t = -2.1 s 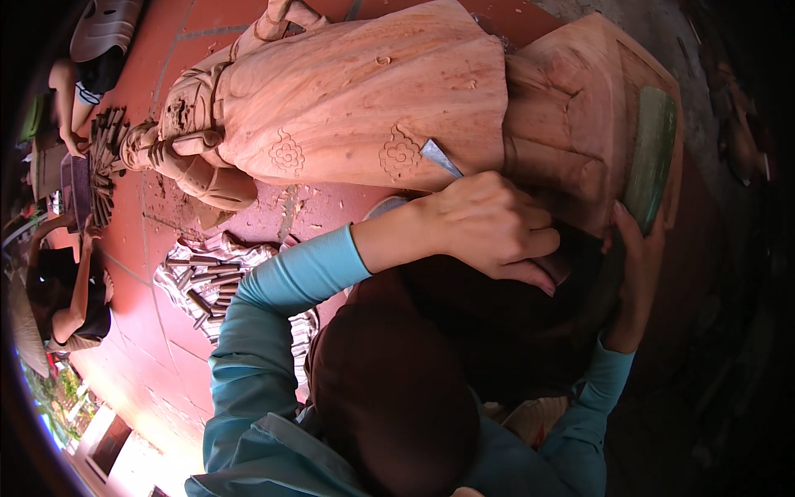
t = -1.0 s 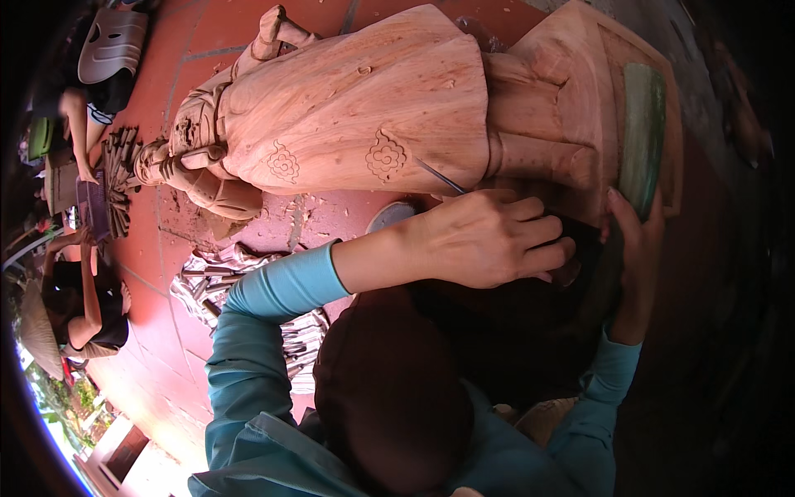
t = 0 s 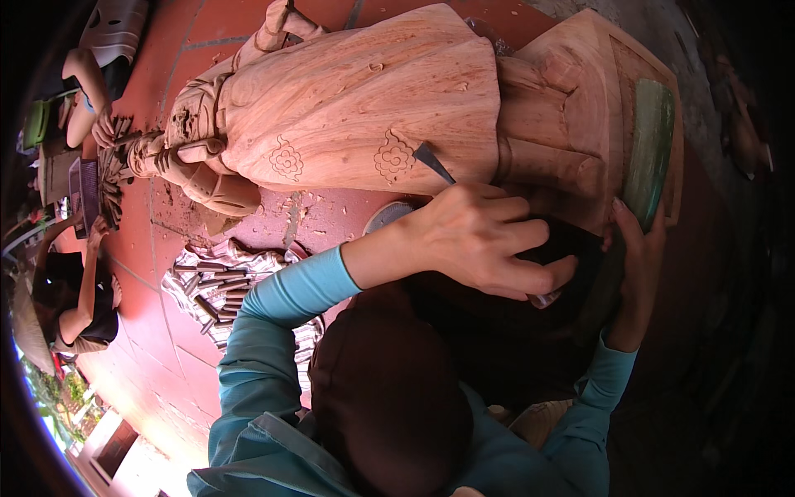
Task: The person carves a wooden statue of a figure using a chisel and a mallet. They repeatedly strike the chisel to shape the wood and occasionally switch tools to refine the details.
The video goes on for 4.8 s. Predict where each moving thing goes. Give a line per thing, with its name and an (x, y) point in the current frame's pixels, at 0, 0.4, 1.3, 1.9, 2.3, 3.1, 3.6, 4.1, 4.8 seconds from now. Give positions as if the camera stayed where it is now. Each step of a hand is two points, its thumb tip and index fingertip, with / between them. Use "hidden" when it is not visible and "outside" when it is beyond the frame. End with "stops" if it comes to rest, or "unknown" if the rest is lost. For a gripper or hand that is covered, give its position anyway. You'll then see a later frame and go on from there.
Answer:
flat chisel with brown wooden handle: (487, 224) (476, 223) (499, 209) (504, 209) (504, 195) (406, 244) (323, 225) (273, 182) (281, 165)
long green bar mallet: (636, 219) (635, 221) (634, 218) (636, 216) (638, 216) (635, 222) (631, 219) (524, 301) (187, 157)
left hand: (537, 273)/(559, 266) (525, 227)/(541, 217) (546, 261)/(545, 233) (566, 249)/(574, 218) (579, 217)/(586, 186) (451, 254)/(460, 235) (342, 233)/(334, 190) (268, 182)/(241, 168) (286, 163)/(267, 139)
right hand: (619, 199)/(626, 181) (619, 201)/(625, 182) (619, 197)/(625, 181) (620, 198)/(626, 183) (621, 195)/(628, 178) (621, 201)/(627, 187) (614, 197)/(621, 188) (502, 288)/(442, 171) (184, 206)/(144, 188)

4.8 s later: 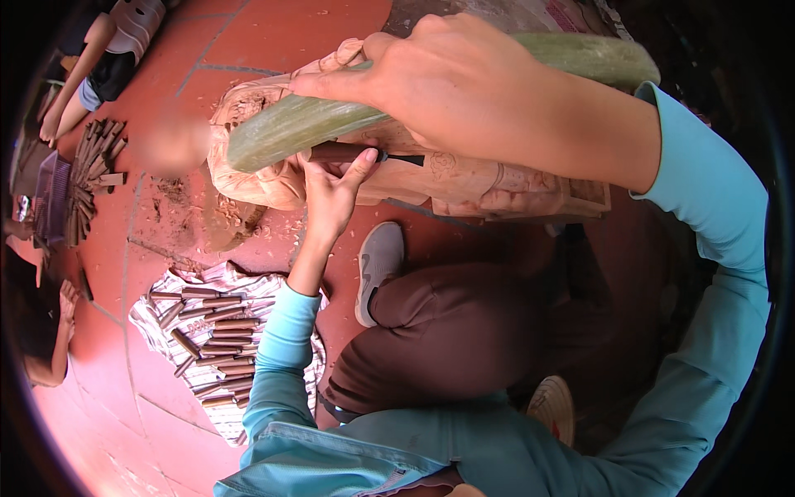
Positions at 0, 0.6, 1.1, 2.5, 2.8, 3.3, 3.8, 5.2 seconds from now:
flat chisel with brown wooden handle: (360, 154) (360, 160) (363, 168) (355, 197) (355, 205) (354, 217) (354, 230) hidden
long green bar mallet: (447, 81) (461, 79) (482, 84) (439, 129) (454, 122) (461, 130) (461, 147) (381, 155)
left hand: (371, 151)/(348, 134) (373, 158)/(358, 141) (381, 168)/(364, 151) (369, 191)/(353, 178) (371, 206)/(351, 190) (375, 215)/(362, 200) (376, 219)/(353, 206) (385, 231)/(376, 221)
right hand: (382, 117)/(345, 91) (377, 95)/(336, 71) (406, 133)/(350, 103) (370, 170)/(327, 151) (371, 184)/(329, 165) (378, 206)/(341, 190) (403, 204)/(360, 194) (368, 245)/(350, 229)

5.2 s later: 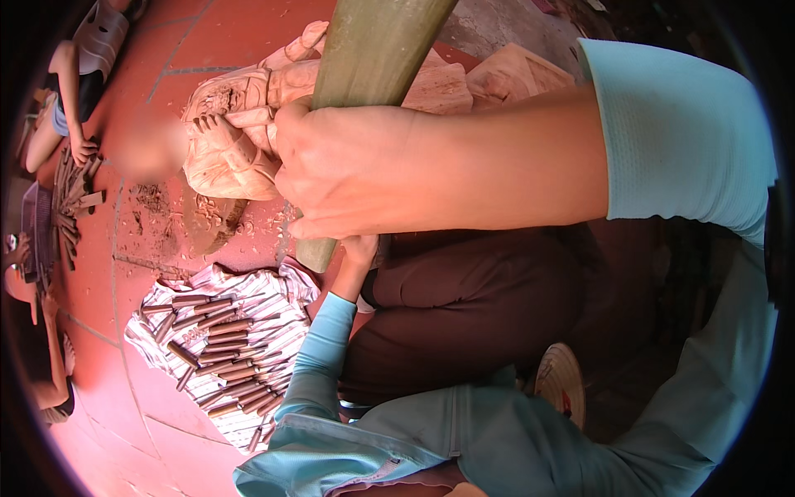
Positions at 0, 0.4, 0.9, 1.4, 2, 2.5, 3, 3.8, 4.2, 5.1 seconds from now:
flat chisel with brown wooden handle: hidden hidden hidden (372, 215) (398, 214) (323, 166) (332, 159) (348, 148) (355, 152) (347, 152)
long green bar mallet: (353, 124) (356, 144) (358, 145) (510, 121) (576, 154) (548, 139) (522, 126) (477, 76) (468, 80) (455, 78)
left hand: (368, 212)/(357, 201) (384, 223)/(367, 202) (389, 230)/(376, 211) (391, 210)/(378, 196) (425, 211)/(431, 189) (348, 152)/(336, 134) (354, 159)/(342, 141) (373, 148)/(351, 123) (380, 152)/(360, 127) (374, 148)/(354, 132)
right hand: (348, 220)/(328, 205) (332, 247)/(317, 224) (331, 249)/(314, 241) (487, 143)/(416, 128) (586, 161)/(551, 111) (564, 139)/(514, 92) (519, 130)/(456, 74) (457, 106)/(381, 45) (457, 102)/(399, 54) (447, 92)/(405, 60)

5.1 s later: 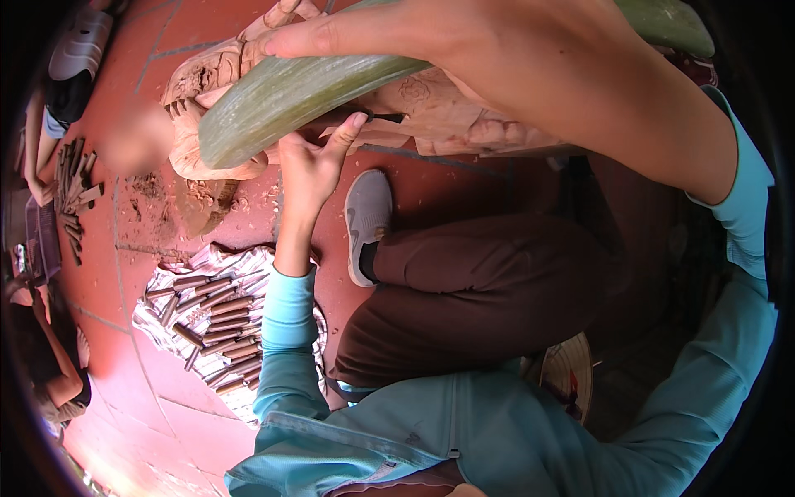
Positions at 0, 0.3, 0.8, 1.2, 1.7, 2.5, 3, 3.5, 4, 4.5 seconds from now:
flat chisel with brown wooden handle: (338, 121) (344, 116) (394, 188) (370, 167) (324, 158) (346, 135) (324, 127) (334, 123) (336, 126) (344, 109)
long green bar mallet: (453, 31) (483, 19) (503, 60) (539, 87) (517, 92) (440, 48) (508, 58) (554, 83) (585, 88) (591, 118)
left hand: (368, 116)/(346, 98) (362, 111)/(344, 92) (403, 172)/(411, 156) (382, 159)/(361, 142) (326, 143)/(299, 149) (361, 112)/(347, 100) (340, 113)/(290, 106) (357, 111)/(317, 105) (360, 116)/(307, 117) (371, 106)/(336, 98)
right hand: (444, 48)/(384, 10) (452, 39)/(384, 7) (530, 78)/(421, 13) (565, 102)/(449, 18) (559, 105)/(415, 27) (490, 101)/(375, 19) (491, 106)/outside (563, 100)/outside (584, 107)/(559, 40) (574, 106)/(577, 82)

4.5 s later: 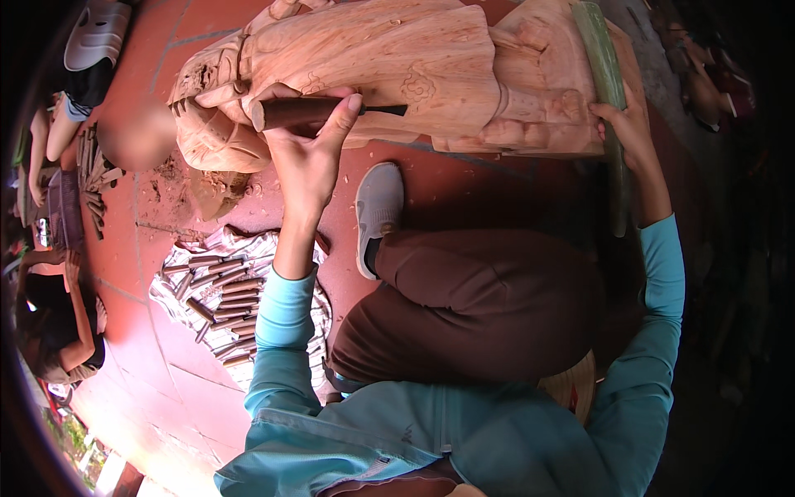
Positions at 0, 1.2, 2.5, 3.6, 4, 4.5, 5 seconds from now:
flat chisel with brown wooden handle: (327, 112) (328, 119) (341, 143) (465, 166) stops
left hand: (355, 107)/(319, 100) (357, 109)/(309, 99) (372, 151)/(316, 136) (537, 187)/(494, 188) (535, 186)/(491, 187) (537, 197)/(499, 186) (534, 198)/(499, 179)
right hand: (595, 104)/(599, 77) (596, 94)/(598, 90) (597, 93)/(601, 93) (598, 94)/(603, 93) (599, 95)/(605, 93) (600, 88)/(605, 100) (599, 93)/(605, 92)

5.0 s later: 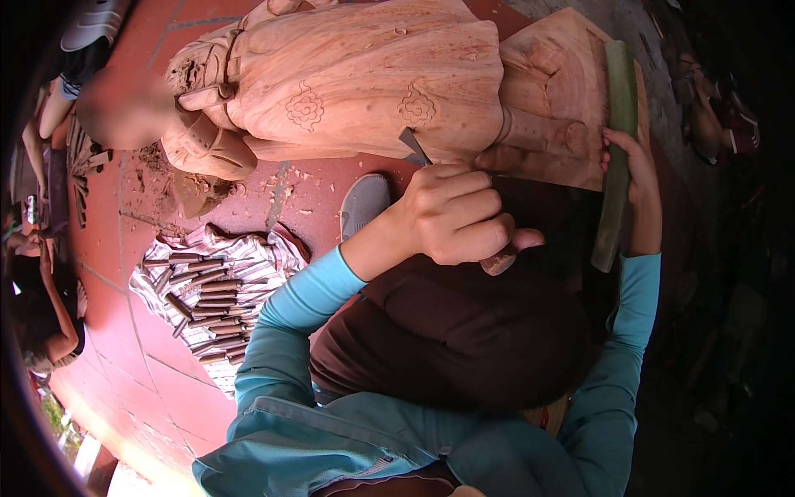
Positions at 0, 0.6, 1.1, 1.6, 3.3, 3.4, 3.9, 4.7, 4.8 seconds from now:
flat chisel with brown wooden handle: (453, 200) (413, 206) (320, 199) (344, 101) (382, 103) (384, 99) (377, 90) (370, 91) (361, 102)
long green bar mallet: (620, 152) (619, 153) (616, 154) (617, 154) (605, 150) (590, 112) (586, 96) (615, 139) (619, 141)
left hand: (525, 242)/(492, 222) (488, 212)/(437, 213) (329, 177)/(308, 174) (291, 48)/(327, 42) (395, 61)/(387, 41) (397, 56)/(398, 43) (384, 38)/(380, 23) (353, 36)/(370, 36) (341, 56)/(351, 42)
right hand: (605, 128)/(611, 126) (605, 129)/(610, 125) (603, 129)/(609, 125) (605, 127)/(609, 126) (580, 144)/(601, 53) (572, 98)/(572, 18) (545, 114)/(548, 8) (581, 117)/(611, 33) (590, 122)/(625, 41)

